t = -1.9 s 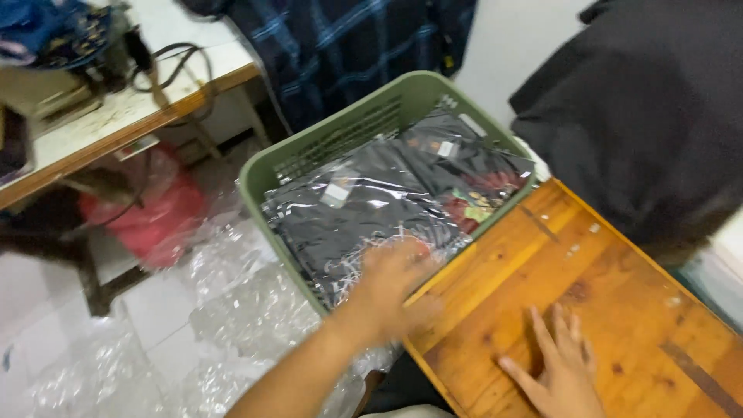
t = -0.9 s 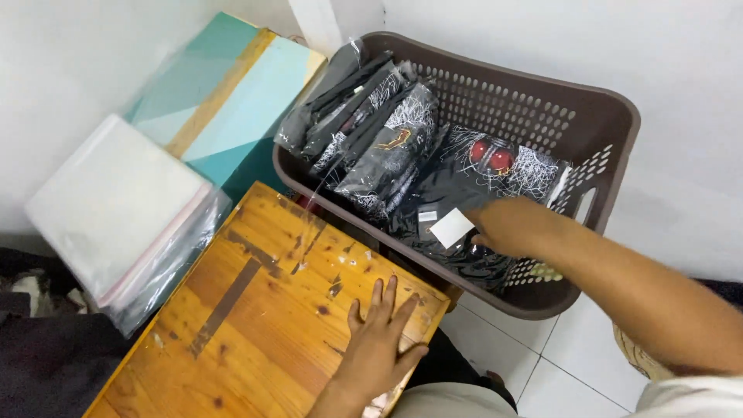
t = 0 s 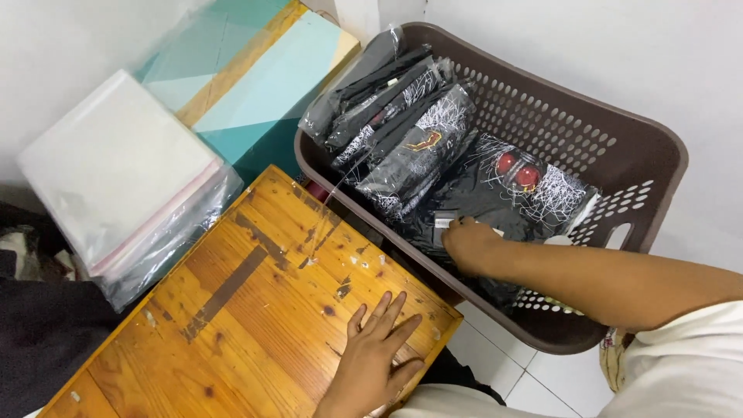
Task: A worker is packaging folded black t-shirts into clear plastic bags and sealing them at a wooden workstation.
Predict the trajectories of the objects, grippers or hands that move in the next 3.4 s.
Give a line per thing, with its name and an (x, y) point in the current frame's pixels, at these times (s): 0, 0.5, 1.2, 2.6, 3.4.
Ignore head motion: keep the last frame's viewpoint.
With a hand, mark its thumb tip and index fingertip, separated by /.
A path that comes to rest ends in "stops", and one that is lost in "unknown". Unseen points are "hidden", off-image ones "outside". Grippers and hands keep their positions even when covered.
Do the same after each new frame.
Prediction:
small white paper card: (493, 232) (484, 247) (483, 207) (539, 177) (539, 177)
left hand: (424, 363)/(421, 319) (425, 359)/(425, 321) (424, 358)/(425, 321) (423, 359)/(423, 318) (420, 338)/(422, 298)
right hand: (472, 255)/(455, 247) (468, 242)/(462, 212) (478, 200)/(485, 207) (470, 258)/(448, 245) (508, 192)/(510, 206)

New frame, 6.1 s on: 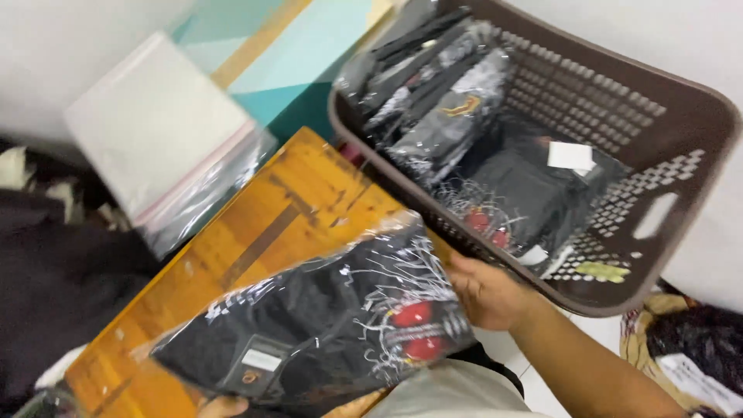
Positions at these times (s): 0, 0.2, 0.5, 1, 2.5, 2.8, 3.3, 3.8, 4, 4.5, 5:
black t-shirt with red and white print: (325, 325) (332, 331) (341, 347) (335, 329) (331, 290) stops
crinkled clear plastic bag: (325, 323) (326, 330) (322, 357) (297, 360) outside outside outside outside outside outside outside
right hand: (451, 258)/(412, 287) (413, 294)/(391, 292) (401, 260)/(397, 262) (368, 267)/(364, 265) outside outside outside outside outside outside outside

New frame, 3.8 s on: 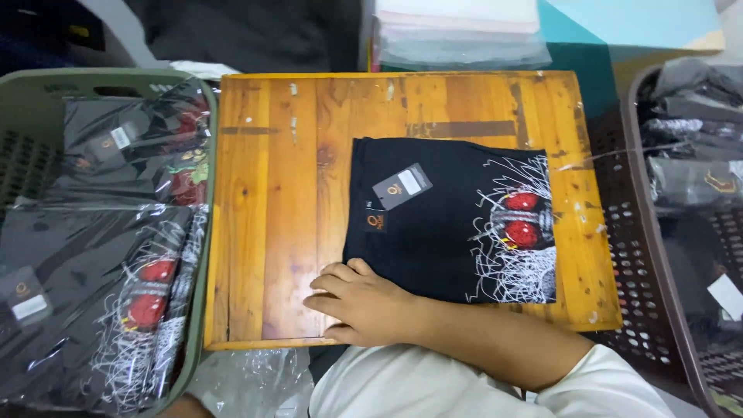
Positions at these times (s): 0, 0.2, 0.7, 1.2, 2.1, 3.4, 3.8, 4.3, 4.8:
black t-shirt with red and white print: (453, 221) (453, 221) (453, 221) (453, 221) hidden (433, 230) stops
crinkled clear plastic bag: outside outside outside outside (217, 367) hidden hidden hidden hidden
left hand: (159, 392)/(122, 392) (188, 364)/(151, 365) outside (183, 416)/(158, 404) (224, 352)/(213, 343) (420, 267)/(412, 223) (416, 262)/(405, 222) stops
right hand: (328, 336)/(309, 307) (300, 343)/(286, 314) outside outside (225, 393)/(210, 373) (436, 175)/(431, 152) (481, 72)/(489, 56) (457, 42)/(467, 9) (471, 33)/(459, 32)

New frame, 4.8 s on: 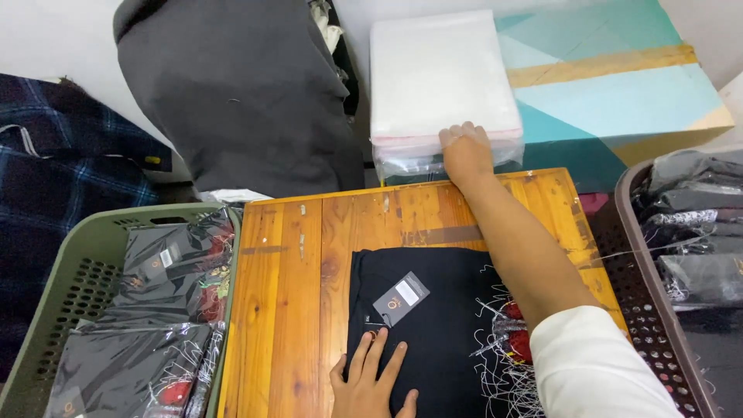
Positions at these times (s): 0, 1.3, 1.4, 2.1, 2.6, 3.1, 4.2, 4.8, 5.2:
flat clear plastic bag: hidden hidden hidden (445, 89) (452, 92) (463, 92) (466, 285) (433, 315) (370, 287)
left hand: (421, 392)/(404, 341) (422, 392)/(406, 342) (423, 393)/(406, 343) (464, 259)/(459, 225) (466, 187)/(457, 157) (480, 207)/(471, 168) (445, 200)/(439, 163) (359, 289)/(391, 295) (314, 308)/(322, 305)
right hand: (459, 148)/(449, 147) (459, 154)/(451, 152) (464, 153)/(454, 152) (450, 160)/(449, 159) (453, 182)/(453, 173) (475, 165)/(472, 153) (446, 412)/(429, 407) outside (415, 407)/(417, 404)

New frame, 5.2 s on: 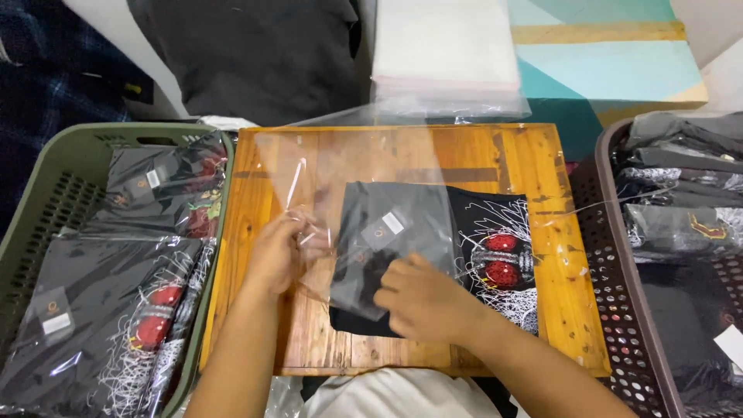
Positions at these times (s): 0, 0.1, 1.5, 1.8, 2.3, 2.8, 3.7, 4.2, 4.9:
black t-shirt with red and white print: (432, 258) (432, 258) (429, 277) (464, 282) (484, 289) (483, 288) (479, 286) (489, 291) (509, 278)
flat clear plastic bag: (360, 209) (342, 202) (269, 215) (270, 223) (323, 226) (332, 216) (351, 224) (351, 224) (347, 233)
left hand: (305, 225)/(313, 222) (284, 217)/(292, 226) (283, 291)/(271, 275) (322, 321)/(270, 291) (402, 300)/(413, 262) (403, 251)/(406, 224) (380, 275)/(423, 234) (426, 264)/(441, 241) (431, 330)/(408, 251)
right hand: (393, 312)/(395, 309) (395, 292)/(388, 287) (421, 222)/(440, 198) (476, 229)/(497, 199) (469, 259)/(475, 201) (474, 306)/(482, 254) (498, 227)/(515, 218) (433, 299)/(467, 267) (488, 258)/(498, 253)

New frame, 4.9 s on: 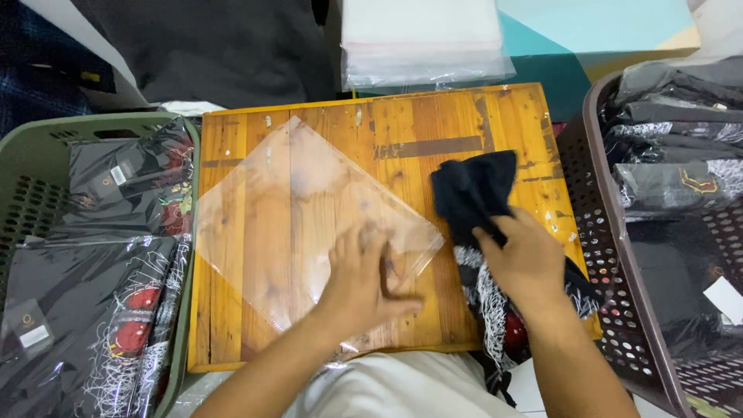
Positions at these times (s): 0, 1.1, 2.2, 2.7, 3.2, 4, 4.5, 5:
black t-shirt with red and white print: (499, 250) (480, 256) (431, 284) (434, 279) (422, 286) (418, 293) (410, 293) (395, 265)
flat clear plastic bag: (313, 226) (270, 202) (231, 221) (249, 210) (272, 209) (289, 190) (297, 215) (323, 182)
left hand: (420, 311)/(392, 232) (352, 261)/(348, 246) (322, 235)/(316, 241) (349, 229)/(342, 232) (345, 225)/(343, 225) (330, 222)/(330, 222) (350, 230)/(346, 234) (370, 216)/(363, 219)
right hand: (477, 232)/(486, 226) (476, 250)/(477, 248) (412, 263)/(395, 252) (432, 268)/(399, 239) (421, 258)/(382, 244) (406, 257)/(370, 239) (382, 241)/(366, 212) (372, 207)/(387, 197)

